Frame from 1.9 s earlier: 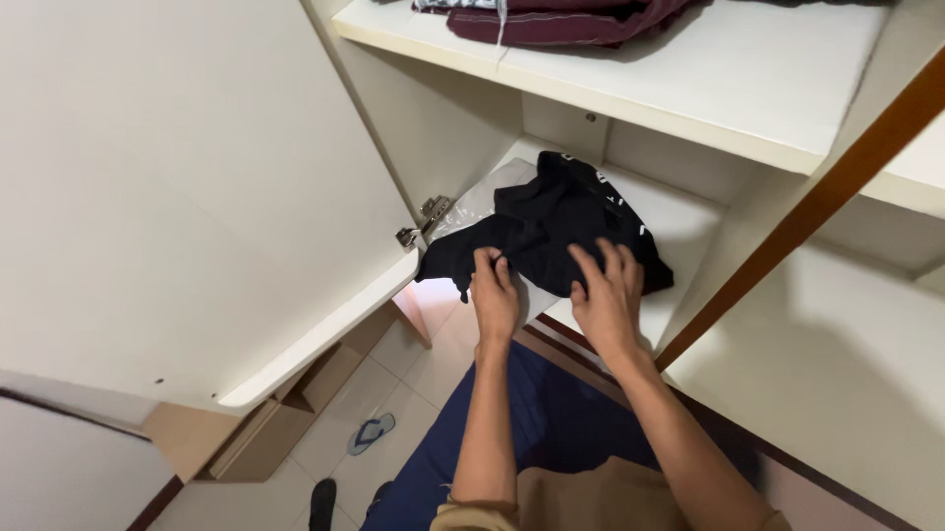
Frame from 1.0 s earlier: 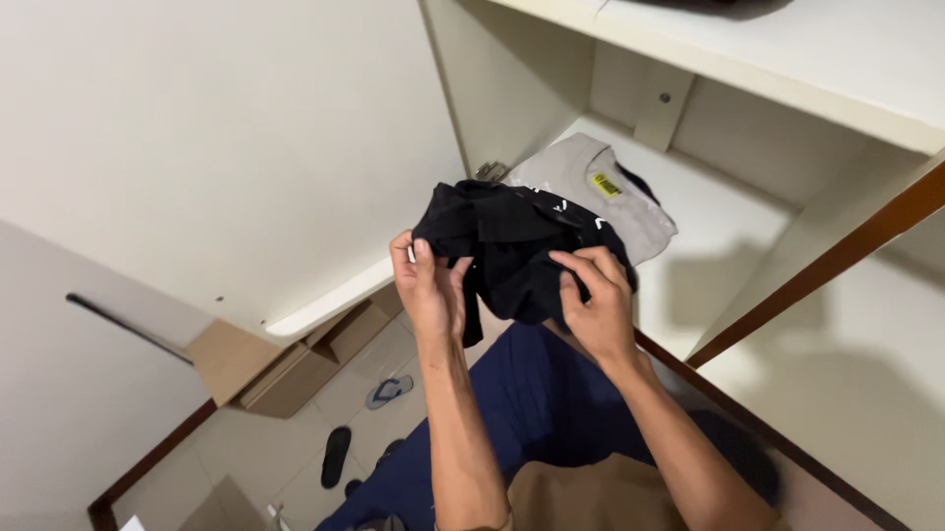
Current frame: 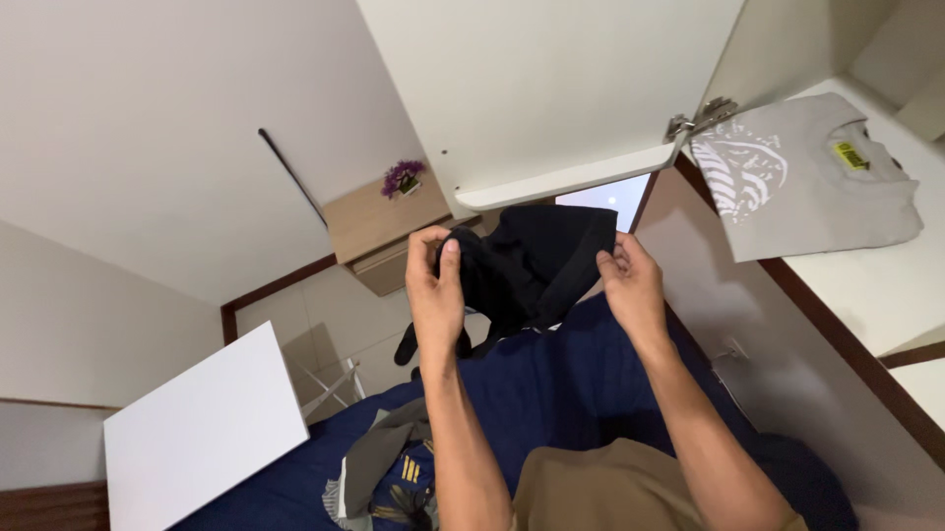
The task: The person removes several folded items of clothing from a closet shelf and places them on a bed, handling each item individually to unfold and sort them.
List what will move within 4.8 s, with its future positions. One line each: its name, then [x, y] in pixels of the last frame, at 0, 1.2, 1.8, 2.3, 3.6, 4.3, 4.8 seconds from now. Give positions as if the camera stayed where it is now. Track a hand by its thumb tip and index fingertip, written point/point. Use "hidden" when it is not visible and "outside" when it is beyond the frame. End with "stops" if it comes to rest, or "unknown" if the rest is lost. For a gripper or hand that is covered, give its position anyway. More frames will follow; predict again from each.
black T-shirt with white print and yellow star: [529, 268] [372, 412] [335, 496] [340, 527] outside outside [336, 505]
left hand: [453, 241]/[452, 238] [338, 399]/[328, 362] [324, 469]/[283, 417] [286, 499]/[262, 483] outside outside outside
right hand: [598, 250]/[597, 236] [387, 385]/[377, 373] [313, 477]/[310, 447] [321, 506]/[291, 497] [257, 513]/[228, 513] [286, 493]/[266, 493] [350, 459]/[342, 452]

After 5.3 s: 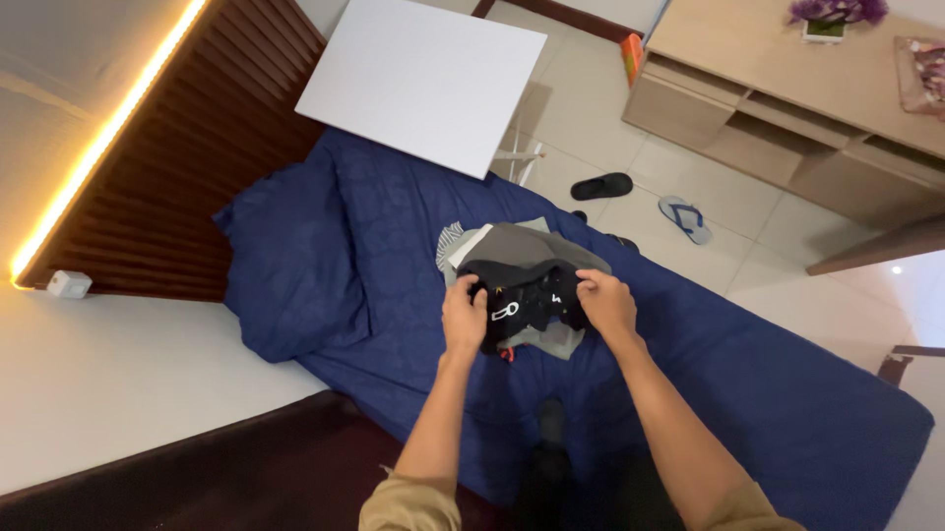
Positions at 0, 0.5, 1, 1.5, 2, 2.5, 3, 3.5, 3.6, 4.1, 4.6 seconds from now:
black T-shirt with white print and yellow star: [526, 302] [528, 291] [530, 280] stops
left hand: [483, 291]/[473, 278] [529, 323]/[526, 299] [605, 334]/[597, 286] [878, 358]/[895, 283] outside outside outside outside outside outside outside
right hand: [587, 282]/[581, 271] [586, 305]/[584, 284] [631, 354]/[630, 306] [893, 390]/[937, 332] outside outside unknown

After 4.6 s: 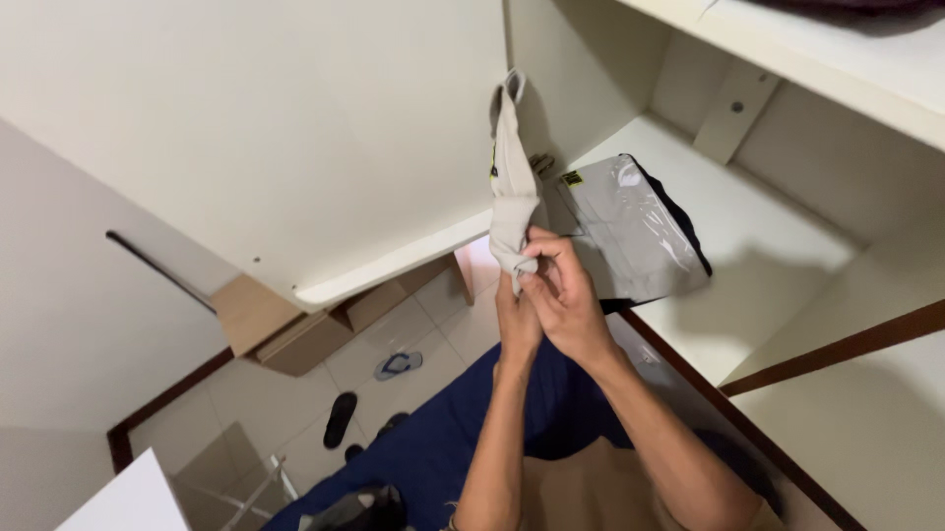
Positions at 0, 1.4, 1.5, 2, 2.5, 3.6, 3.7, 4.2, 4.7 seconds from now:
light grey T-shirt with white print: [539, 221] [634, 216] [637, 217] [564, 223] [437, 281] [337, 439] [337, 450] outside outside
left hand: [534, 272]/[527, 243] [620, 241]/[608, 230] [628, 236]/[611, 218] [525, 220]/[518, 208] [462, 286]/[456, 270] [325, 430]/[305, 406] [317, 446]/[307, 439] outside outside
right hand: [522, 276]/[526, 252] [731, 216]/[731, 210] [735, 203]/[735, 194] [642, 187]/[643, 163] [504, 236]/[483, 224] [324, 406]/[310, 388] [322, 400]/[313, 380] [266, 495]/[267, 419] outside

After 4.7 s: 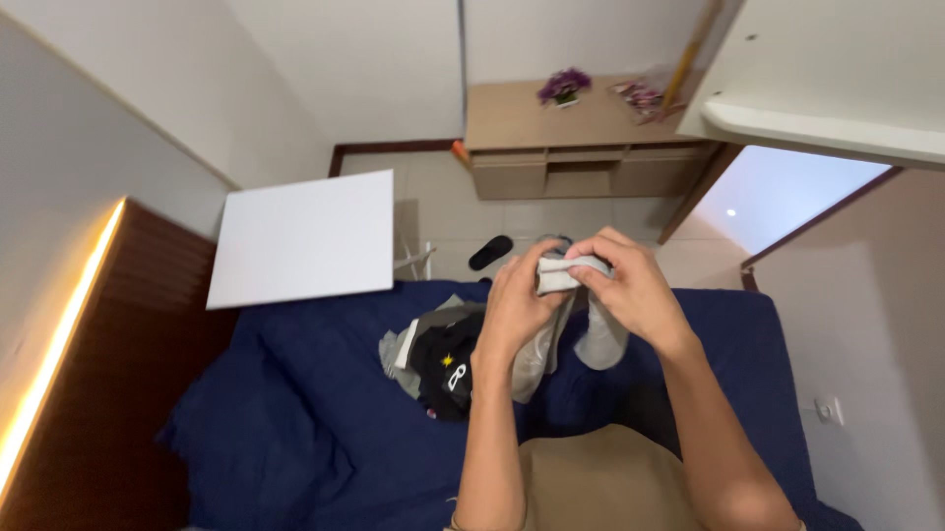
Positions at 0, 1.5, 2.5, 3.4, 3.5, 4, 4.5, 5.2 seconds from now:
light grey T-shirt with white print: [564, 307] [441, 340] [461, 329] [455, 359] stops
left hand: [567, 293]/[555, 243] [400, 360]/[392, 355] [450, 362]/[441, 346] [502, 327]/[493, 295] [511, 318]/[502, 287] [624, 263]/[625, 225] [877, 225]/[902, 183] outside
right hand: [573, 272]/[573, 259] [477, 308]/[476, 301] [489, 333]/[483, 320] [509, 313]/[501, 286] [519, 307]/[511, 280] [641, 245]/[641, 215] [918, 205]/[931, 175] outside

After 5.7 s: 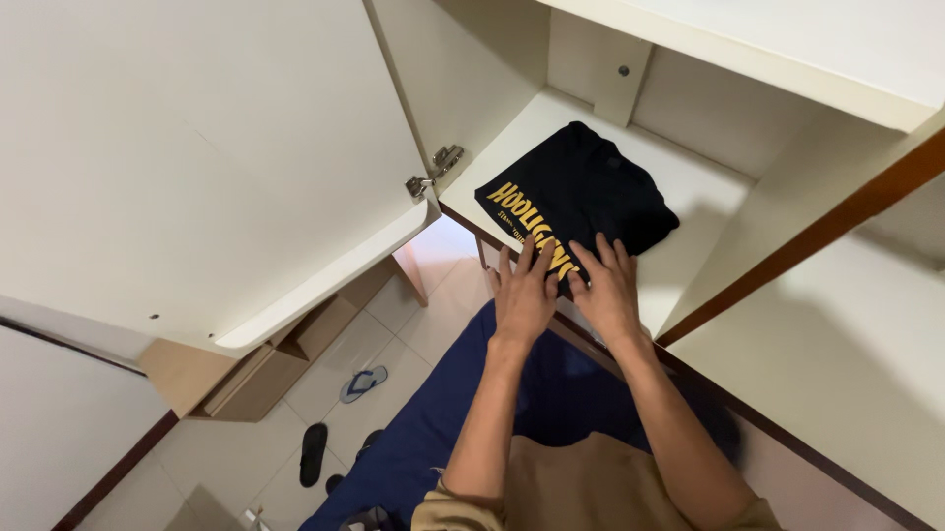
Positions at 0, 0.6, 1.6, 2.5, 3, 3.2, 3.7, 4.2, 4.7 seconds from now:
black T-shirt with yellow Hooligans lettering: [576, 202] [524, 221] [513, 243] [395, 487] outside outside outside outside outside
left hand: [552, 279]/[550, 243] [497, 270]/[488, 246] [483, 296]/[462, 256] [298, 530]/outside outside outside outside outside outside
right hand: [570, 275]/[573, 241] [541, 257]/[540, 242] [518, 262]/[516, 249] [358, 482]/[335, 473] outside outside outside outside outside

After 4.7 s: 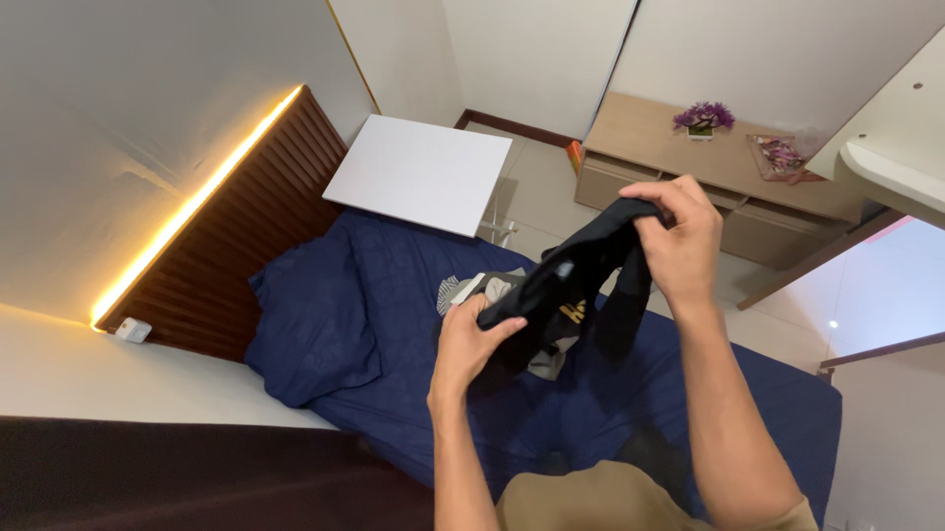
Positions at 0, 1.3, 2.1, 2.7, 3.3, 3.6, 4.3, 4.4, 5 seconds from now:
black T-shirt with yellow Hooligans lettering: [576, 292] [499, 280] [511, 265] [515, 281] [518, 287] [515, 298] stops
left hand: [518, 323]/[498, 319] [390, 259]/[382, 258] [444, 260]/[436, 259] [467, 299]/[461, 299] [484, 308]/[471, 297] [493, 310]/[487, 297] [537, 302]/[535, 276] [544, 307]/[542, 279] [637, 287]/[642, 260]
right hand: [641, 217]/[630, 190] [573, 213]/[574, 198] [562, 220]/[561, 208] [552, 271]/[549, 264] [543, 297]/[532, 276] [543, 303]/[534, 283] [558, 296]/[553, 273] [566, 300]/[561, 276] [679, 285]/[679, 264]

